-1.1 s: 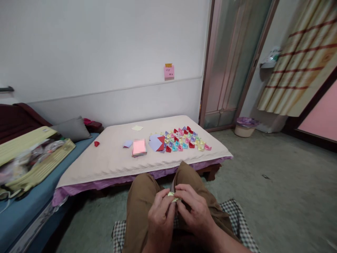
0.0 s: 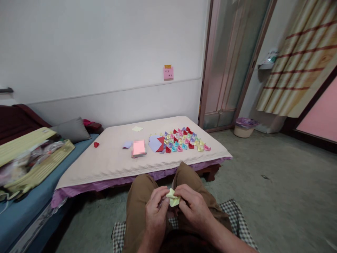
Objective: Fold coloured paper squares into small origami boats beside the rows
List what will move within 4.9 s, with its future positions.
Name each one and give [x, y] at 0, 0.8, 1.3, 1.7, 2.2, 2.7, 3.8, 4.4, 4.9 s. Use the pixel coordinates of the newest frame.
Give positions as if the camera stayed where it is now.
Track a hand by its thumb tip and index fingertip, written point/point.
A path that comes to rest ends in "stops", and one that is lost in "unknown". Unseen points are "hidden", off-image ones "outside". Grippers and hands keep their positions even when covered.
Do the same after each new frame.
pale yellow origami boat: [173, 198] [171, 198] [169, 201] [172, 200] [173, 199] [171, 198] [171, 183] [197, 150] [195, 149]
left hand: [169, 196]/[171, 192] [172, 203]/[173, 195] [165, 202]/[169, 191] [164, 200]/[167, 193] [169, 201]/[168, 191] [173, 203]/[173, 192] [171, 185]/[169, 176] unknown
right hand: [181, 199]/[173, 200] [176, 202]/[173, 204] [175, 204]/[173, 206] [181, 202]/[174, 200] [178, 203]/[171, 201] [178, 197]/[175, 200] [174, 182]/[173, 183] [198, 148]/[197, 149] [197, 152]/[197, 153]

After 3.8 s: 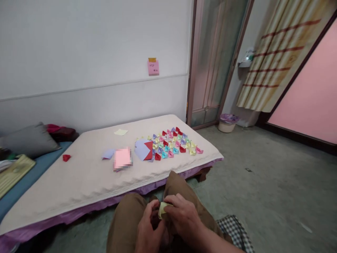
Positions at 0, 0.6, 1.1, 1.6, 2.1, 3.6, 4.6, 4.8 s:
pale yellow origami boat: [164, 209] [189, 155] stops
red paper square: [149, 150] [149, 150] [149, 150] [149, 150] [150, 149] [159, 230] [167, 240] [168, 243]
right hand: [168, 212]/[166, 215] [191, 154]/[189, 155] [190, 159]/[190, 160] [164, 186]/[164, 188] [165, 185]/[164, 186] [175, 245]/[170, 240] [181, 244]/outside [182, 245]/outside

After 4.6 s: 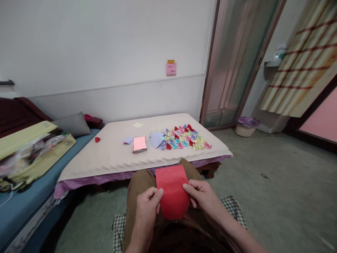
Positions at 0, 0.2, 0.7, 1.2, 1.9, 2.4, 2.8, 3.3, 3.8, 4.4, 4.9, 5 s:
red paper square: [173, 191] [173, 193] [174, 192] [180, 209] [180, 213] [177, 212] [181, 211] [181, 197] [177, 192] [173, 185] [174, 187] [174, 188]
left hand: [163, 187]/[159, 204] [163, 188]/[161, 202] [164, 190]/[164, 198] [159, 198]/[166, 204] [169, 198]/[171, 204] [170, 197]/[171, 205] [171, 197]/[173, 205] [174, 201]/[172, 206] [169, 197]/[170, 194] [166, 204]/[171, 200] [168, 195]/[152, 180] [168, 194]/[151, 179]
right hand: [182, 183]/[191, 199] [183, 183]/[191, 197] [183, 183]/[191, 194] [193, 191]/[192, 199] [187, 195]/[182, 196] [181, 204]/[178, 187] [184, 199]/[181, 188] [185, 184]/[181, 181] [183, 196]/[181, 181] [184, 197]/[183, 202] [180, 197]/[182, 178] [179, 200]/[181, 174]

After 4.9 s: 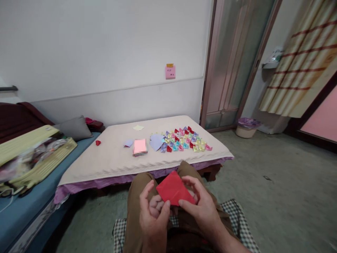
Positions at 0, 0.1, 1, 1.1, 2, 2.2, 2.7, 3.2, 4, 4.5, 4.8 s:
left hand: [168, 198]/[153, 183] [169, 197]/[152, 182] [168, 200]/[168, 194] [168, 200]/[169, 195] [167, 202]/[157, 190] [171, 201]/[159, 186] [177, 204]/[176, 200] [175, 203]/[175, 200] [171, 201]/[170, 195] [173, 202]/[172, 198] [176, 203]/[174, 198]
right hand: [180, 200]/[182, 181] [179, 203]/[181, 177] [181, 202]/[179, 178] [180, 203]/[179, 180] [181, 198]/[187, 202] [183, 196]/[184, 185] [183, 200]/[180, 184] [183, 202]/[179, 190] [187, 197]/[186, 189] [185, 198]/[185, 192] [179, 201]/[178, 193]

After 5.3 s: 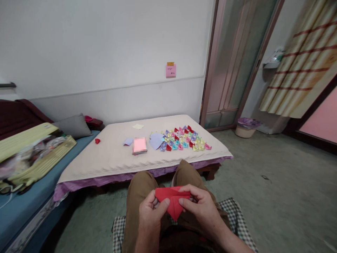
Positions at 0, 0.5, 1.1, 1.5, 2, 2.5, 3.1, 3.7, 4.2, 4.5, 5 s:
left hand: [168, 197]/[167, 192] [169, 204]/[168, 190] [167, 201]/[162, 201] [170, 203]/[170, 201] [169, 205]/[171, 206] [170, 204]/[170, 198] [167, 200]/[169, 203] [171, 199]/[170, 200] [167, 194]/[168, 195] [170, 198]/[173, 198] [172, 202]/[169, 197]
right hand: [178, 200]/[177, 194] [185, 201]/[183, 202] [184, 199]/[182, 196] [185, 200]/[182, 197] [186, 199]/[185, 203] [187, 197]/[184, 193] [187, 194]/[188, 198] [178, 202]/[179, 207] [180, 195]/[178, 200] [181, 196]/[180, 199] [176, 201]/[174, 197]

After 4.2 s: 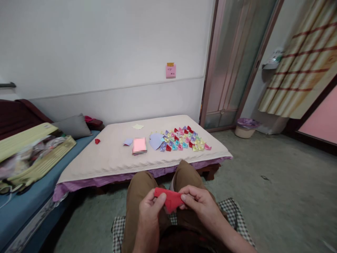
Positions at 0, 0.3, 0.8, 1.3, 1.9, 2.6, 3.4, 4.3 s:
red paper square: [171, 200] [168, 197] [175, 204] [174, 204] [171, 206] [175, 213] [180, 222] [180, 222]
left hand: [166, 194]/[168, 195] [170, 197]/[173, 197] [172, 202]/[169, 197] [166, 197]/[167, 197] [167, 196]/[170, 201] [161, 190]/[165, 193] [168, 200]/[166, 197] [171, 203]/[173, 206]
right hand: [180, 195]/[178, 200] [181, 196]/[180, 199] [176, 201]/[174, 197] [176, 201]/[171, 198] [174, 201]/[170, 202] [175, 209]/[172, 199] [179, 217]/[175, 203] [179, 215]/[176, 202]

